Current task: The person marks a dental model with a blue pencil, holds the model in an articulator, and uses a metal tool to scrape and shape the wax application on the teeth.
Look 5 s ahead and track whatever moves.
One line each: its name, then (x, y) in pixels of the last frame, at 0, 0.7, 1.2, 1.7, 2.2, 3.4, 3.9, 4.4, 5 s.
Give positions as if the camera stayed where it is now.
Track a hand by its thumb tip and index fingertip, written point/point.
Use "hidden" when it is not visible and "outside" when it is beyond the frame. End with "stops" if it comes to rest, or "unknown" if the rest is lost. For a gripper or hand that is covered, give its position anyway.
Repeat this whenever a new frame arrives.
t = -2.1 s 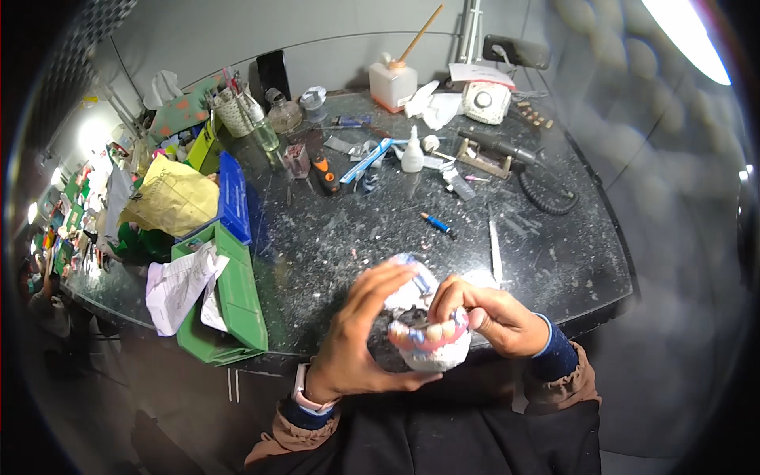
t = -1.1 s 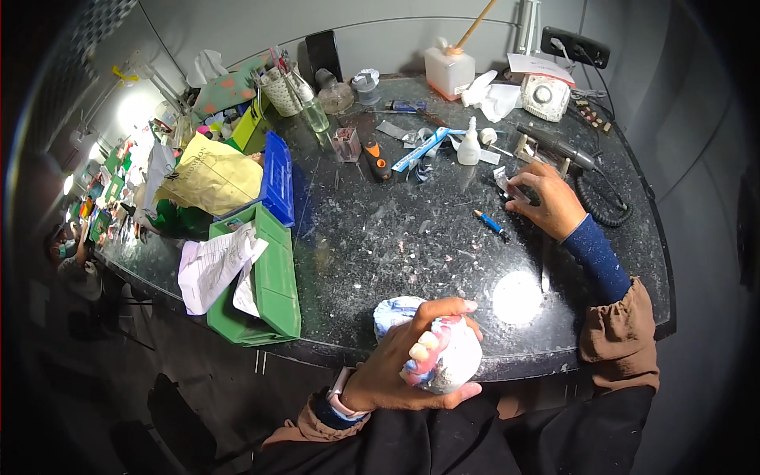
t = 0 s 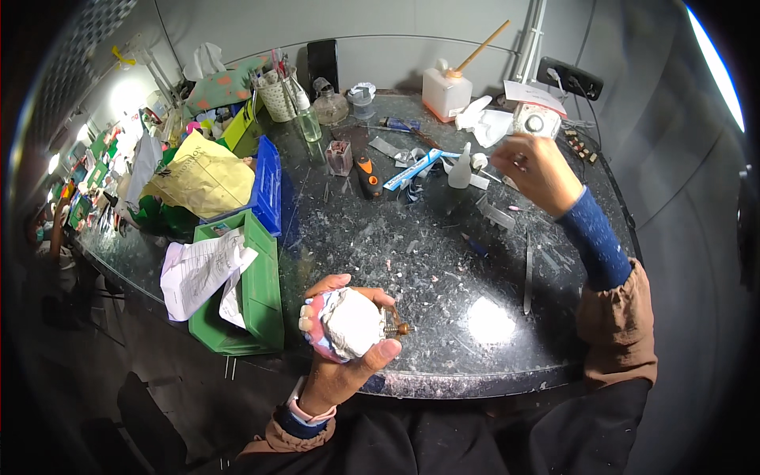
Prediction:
dental model with pink wax denture on articulator: (344, 323) (355, 325) (367, 357) (370, 366) (382, 367) (390, 366) (413, 335) (414, 328) (420, 322)
metal wax knife: (426, 139) (436, 171) (451, 233) (491, 364) (507, 367) (513, 379) (524, 347) (507, 351) (516, 356)
left hand: (401, 343)/(340, 276) (408, 350)/(357, 293) (397, 387)/(384, 308) (390, 397)/(398, 325) (403, 399)/(410, 324) (408, 398)/(412, 327) (427, 371)/(427, 305) (439, 358)/(423, 300) (447, 360)/(425, 294)
right hand: (497, 162)/(496, 159) (415, 119)/(415, 103) (475, 243)/(454, 216) (463, 386)/(428, 361) (481, 386)/(442, 356) (488, 380)/(448, 359) (508, 365)/(461, 331) (506, 360)/(458, 328) (499, 366)/(462, 331)

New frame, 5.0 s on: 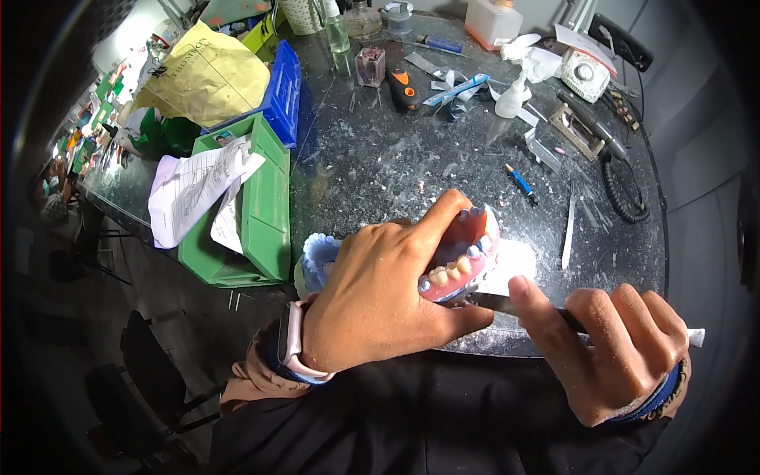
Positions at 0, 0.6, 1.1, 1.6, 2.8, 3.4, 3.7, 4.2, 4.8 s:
dental model with pink wax denture on articulator: (458, 259) (456, 252) (418, 324) (402, 339) (390, 343) (382, 353) (374, 358) (378, 369) (380, 337)
metal wax knife: (572, 318) (549, 329) (570, 292) (555, 307) (538, 327) (517, 353) (522, 344) (517, 366) (523, 357)
left hand: (484, 311)/(468, 225) (484, 298)/(460, 217) (421, 384)/(476, 275) (418, 411)/(459, 299) (400, 418)/(441, 315) (394, 418)/(436, 330) (378, 426)/(428, 333) (392, 424)/(437, 344) (389, 406)/(434, 305)
right hand: (549, 326)/(522, 278) (539, 308)/(519, 275) (538, 313)/(557, 269) (507, 337)/(520, 300) (489, 344)/(509, 312) (458, 365)/(474, 338) (467, 365)/(482, 332) (457, 379)/(475, 343) (464, 369)/(475, 331)

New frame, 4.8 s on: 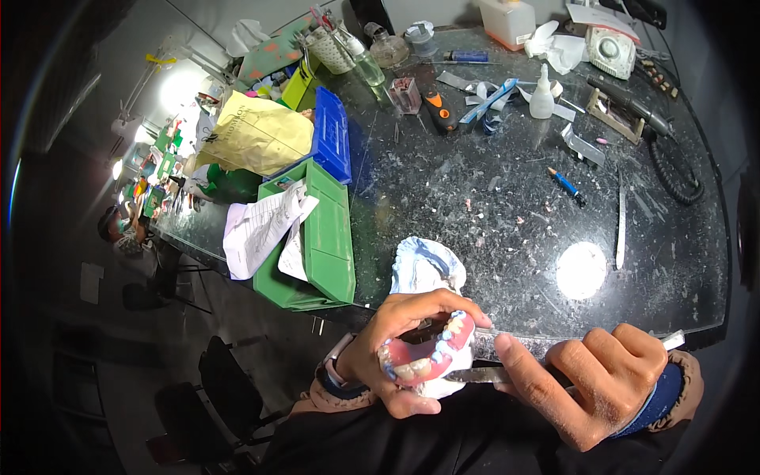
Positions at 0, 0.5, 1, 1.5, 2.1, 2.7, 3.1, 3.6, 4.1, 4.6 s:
dental model with pink wax denture on articulator: (427, 347) (435, 341) (494, 280) (525, 302) (517, 295) (525, 280) (533, 281) (517, 263) (524, 271) (521, 268)
metal wax knife: (560, 368) (544, 370) (616, 301) (646, 317) (632, 322) (633, 323) (639, 333) (601, 316) (639, 314) (622, 325)
left hand: (432, 411)/(479, 317) (440, 399)/(482, 312) (504, 344)/(516, 224) (525, 369)/(540, 276) (530, 356)/(531, 271) (543, 339)/(531, 254) (549, 333)/(535, 260) (536, 316)/(517, 233) (543, 328)/(529, 238) (537, 318)/(522, 236)
right hand: (505, 379)/(508, 341) (503, 364)/(515, 329) (575, 311)/(581, 260) (597, 340)/(595, 303) (609, 324)/(580, 293) (591, 329)/(588, 280) (608, 326)/(589, 292) (577, 321)/(578, 277) (592, 320)/(584, 271) (589, 303)/(583, 269)

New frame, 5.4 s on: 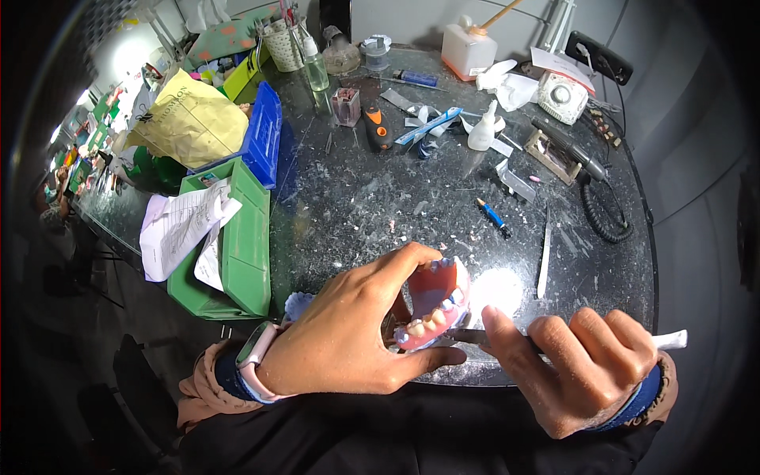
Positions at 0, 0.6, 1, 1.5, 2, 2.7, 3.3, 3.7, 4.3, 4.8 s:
dental model with pink wax denture on articulator: (431, 305) (431, 297) (430, 299) (426, 294) (432, 296) (423, 293) (399, 324) (381, 339) (386, 341) (379, 342)
metal wax knife: (563, 344) (552, 347) (542, 350) (540, 346) (539, 338) (547, 343) (546, 321) (537, 334) (533, 350) (542, 339)
left hand: (456, 356)/(443, 274) (448, 349)/(441, 261) (452, 349)/(439, 265) (447, 344)/(432, 260) (451, 344)/(439, 269) (443, 348)/(433, 263) (409, 374)/(423, 277) (391, 396)/(419, 297) (403, 391)/(425, 294) (395, 398)/(420, 299)
right hand: (504, 343)/(497, 311) (500, 346)/(495, 308) (495, 336)/(485, 306) (497, 343)/(489, 302) (498, 336)/(488, 296) (493, 340)/(487, 298) (499, 326)/(503, 286) (467, 361)/(471, 306) (476, 354)/(472, 310) (483, 354)/(483, 306)

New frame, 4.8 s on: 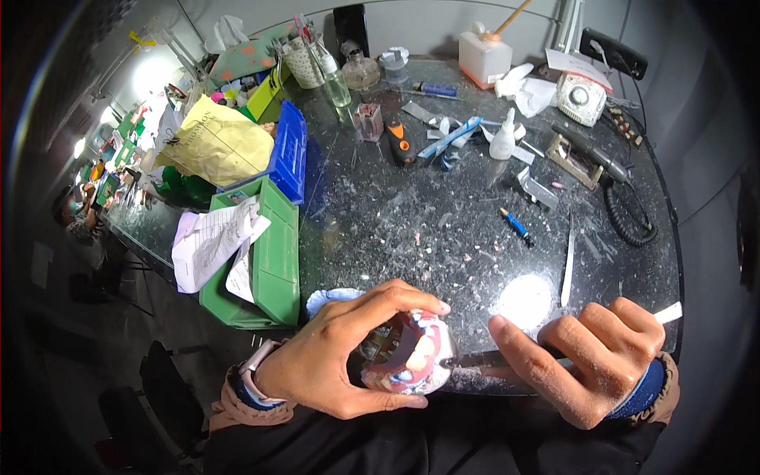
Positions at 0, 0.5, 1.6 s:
dental model with pink wax denture on articulator: (404, 350) (456, 307) (380, 354)
metal wax knife: (560, 348) (578, 344) (551, 335)
left hand: (417, 404)/(443, 309) (455, 354)/(471, 243) (387, 415)/(421, 305)
right hand: (504, 363)/(502, 316) (520, 357)/(518, 312) (507, 350)/(514, 305)

